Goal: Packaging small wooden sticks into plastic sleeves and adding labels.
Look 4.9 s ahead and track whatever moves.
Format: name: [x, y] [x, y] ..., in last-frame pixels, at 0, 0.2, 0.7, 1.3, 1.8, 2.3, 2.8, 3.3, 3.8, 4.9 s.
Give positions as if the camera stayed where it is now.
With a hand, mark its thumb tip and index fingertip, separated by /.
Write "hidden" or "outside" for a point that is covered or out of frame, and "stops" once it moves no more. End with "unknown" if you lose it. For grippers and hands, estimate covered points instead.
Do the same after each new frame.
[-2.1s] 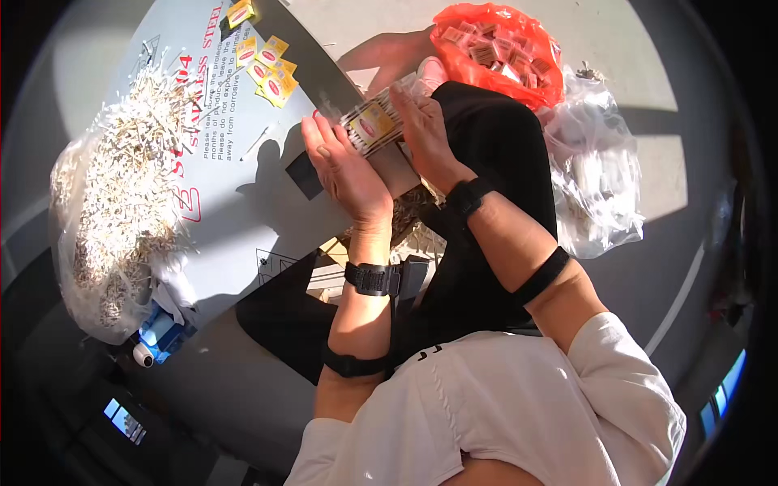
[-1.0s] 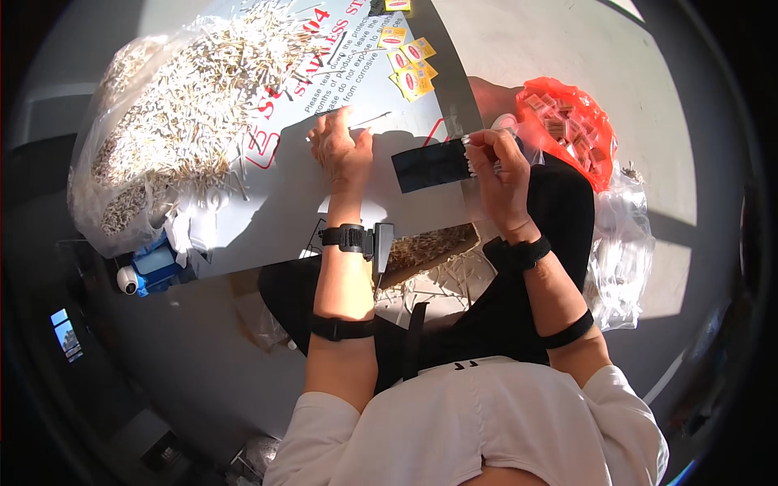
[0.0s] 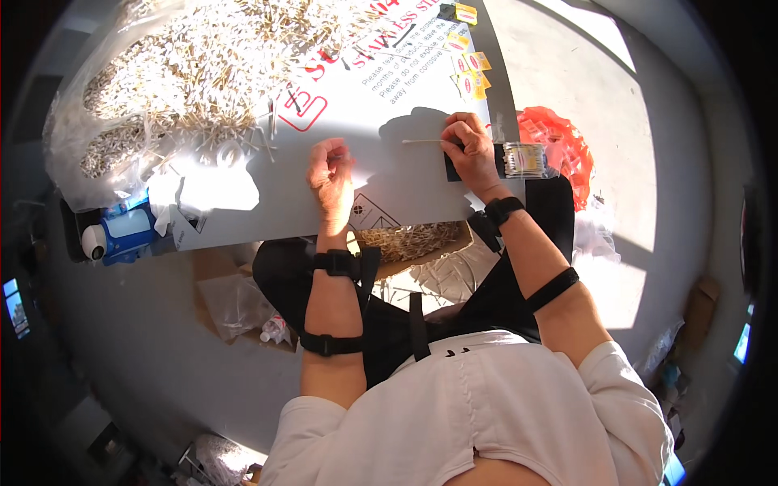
single wooden cotton swab: [424, 141] [425, 143] [414, 229] hidden hidden hidden hidden hidden hidden hidden
left hand: [345, 155]/[342, 142] [348, 155]/[346, 144] [355, 155]/[352, 148] [283, 118]/[263, 116] [241, 72]/[243, 60] [331, 96]/[334, 83] [282, 94]/[274, 79] [343, 104]/[340, 90] [372, 120]/[349, 89] [311, 118]/[302, 100]
right hand: [443, 145]/[448, 137] [445, 147]/[449, 140] [427, 236]/[433, 221] [441, 164]/[448, 160] [439, 167]/[444, 161] stops

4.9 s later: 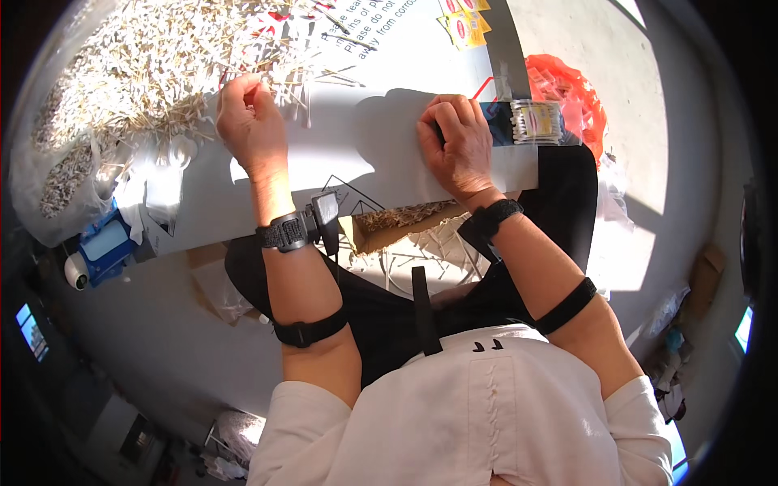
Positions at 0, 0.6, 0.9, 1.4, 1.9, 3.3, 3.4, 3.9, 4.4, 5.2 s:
bunch of wooden cotton swabs: hidden [265, 65] [406, 108] [392, 135] [394, 134] [390, 133] [392, 133] [392, 132] [387, 129] [392, 123]
left hand: [266, 89]/[252, 71] [316, 46]/[317, 46] [372, 113]/[373, 102] [329, 110]/[327, 104] [349, 119]/[347, 113] [278, 54]/[288, 44] [299, 56]/[310, 47] [348, 91]/[347, 87] [321, 114]/[310, 116] [375, 101]/[363, 100]
right hand: [425, 126]/[431, 120] [420, 126]/[427, 122] [422, 128]/[431, 114] [417, 131]/[414, 118] [420, 135]/[420, 131] [420, 139]/[428, 132] [421, 139]/[429, 133] [418, 138]/[426, 131] [419, 137]/[420, 132] [421, 136]/[422, 136]

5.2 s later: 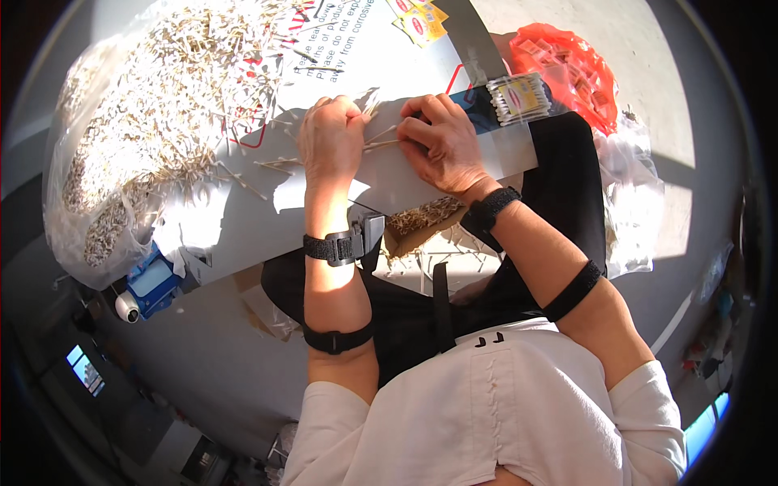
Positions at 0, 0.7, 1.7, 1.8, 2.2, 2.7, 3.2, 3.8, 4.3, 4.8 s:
left hand: [361, 116]/[350, 119] [339, 113]/[339, 111] [342, 118]/[336, 120] [354, 114]/[346, 115] [328, 110]/[328, 106] [342, 110]/[344, 108] [320, 107]/[322, 101] [406, 157]/[366, 107] [412, 152]/[359, 107] [366, 147]/[359, 124]
right hand: [408, 140]/[409, 140] [405, 140]/[408, 140] [407, 140]/[406, 141] [407, 140]/[407, 140] [406, 142]/[405, 140] [407, 141]/[406, 141] [408, 142]/[407, 142] [430, 114]/[430, 87] [401, 84]/[377, 67] [404, 94]/[393, 75]

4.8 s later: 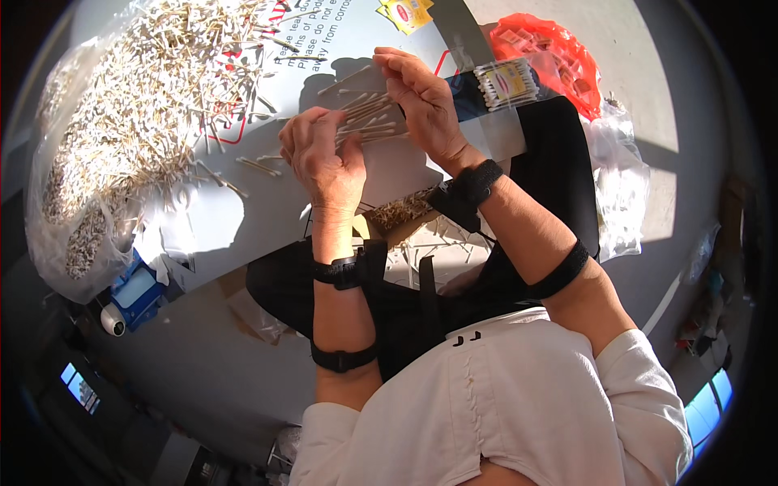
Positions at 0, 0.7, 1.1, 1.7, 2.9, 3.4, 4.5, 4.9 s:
bunch of wooden cotton swabs: [367, 117] [354, 116] [356, 116] [373, 115] [361, 115] [366, 113] [373, 97] [373, 91]
left hand: [349, 138]/[342, 115] [317, 94]/[313, 96] [315, 112]/[324, 108] [339, 99]/[344, 97] [301, 134]/[300, 117] [324, 94]/[324, 91] [402, 117]/[341, 71] [406, 118]/[344, 72]
right hand: [388, 82]/[377, 62] [368, 79]/[353, 79] [368, 86]/[360, 88] [390, 84]/[375, 75] [387, 76]/[369, 65] [394, 75]/[376, 63] [406, 76]/[388, 66] [406, 71]/[387, 61]

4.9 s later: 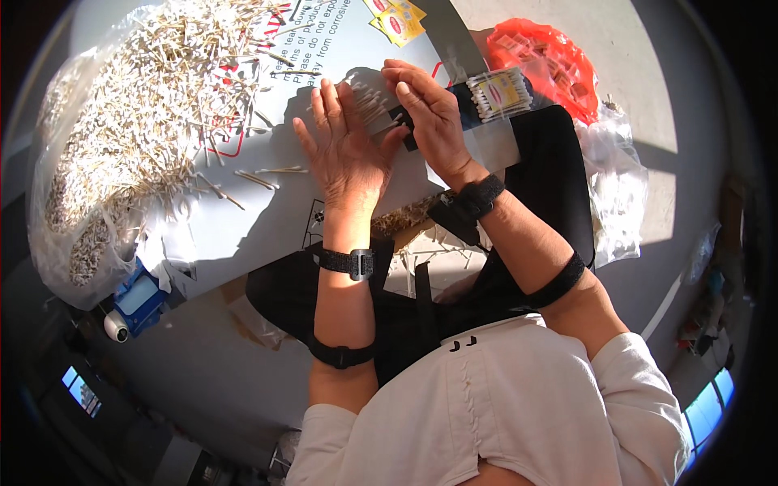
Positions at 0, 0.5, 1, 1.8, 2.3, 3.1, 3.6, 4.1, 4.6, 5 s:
bunch of wooden cotton swabs: [368, 103] [359, 111] [363, 115] [372, 118] [370, 118] [368, 123] [367, 124] [378, 116] [379, 115] [370, 119]
left hand: [401, 129]/[340, 84] [329, 100]/[320, 82] [328, 93]/[329, 88] [339, 103]/[339, 97] [336, 96]/[338, 95] [374, 162]/[374, 159] [345, 117]/[302, 97] [380, 123]/[336, 87] [398, 128]/[346, 87] [307, 107]/[300, 79]
right hand: [400, 84]/[382, 73] [375, 71]/[366, 62] [369, 75]/[356, 72] [393, 86]/[380, 71] [389, 89]/[380, 76] [409, 87]/[393, 76] [394, 81]/[377, 62] [411, 76]/[392, 59] [404, 74]/[386, 60] [377, 65]/[364, 50]

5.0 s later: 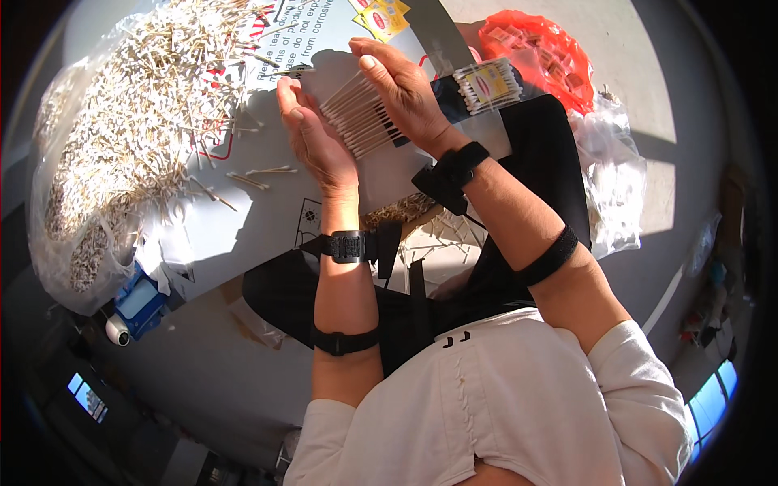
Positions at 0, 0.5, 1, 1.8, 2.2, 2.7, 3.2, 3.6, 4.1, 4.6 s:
bunch of wooden cotton swabs: [359, 115] [359, 116] [374, 114] [376, 112] [374, 106] [373, 109] [375, 110] [375, 113] [377, 107] [366, 111]
left hand: [294, 105]/[289, 77] [287, 109]/[283, 82] [411, 139]/[355, 85] [405, 135]/[359, 82] [402, 128]/[356, 82] [402, 126]/[358, 80] [408, 129]/[359, 78] [408, 131]/[359, 78] [406, 125]/[358, 78] [384, 135]/[327, 101]
right hand: [364, 61]/[351, 47] [372, 72]/[361, 57] [410, 67]/[387, 54] [401, 110]/[386, 80] [390, 96]/[379, 74] [400, 110]/[402, 98] [402, 118]/[401, 109] [402, 111]/[407, 109] [403, 107]/[406, 102] [415, 125]/[414, 120]

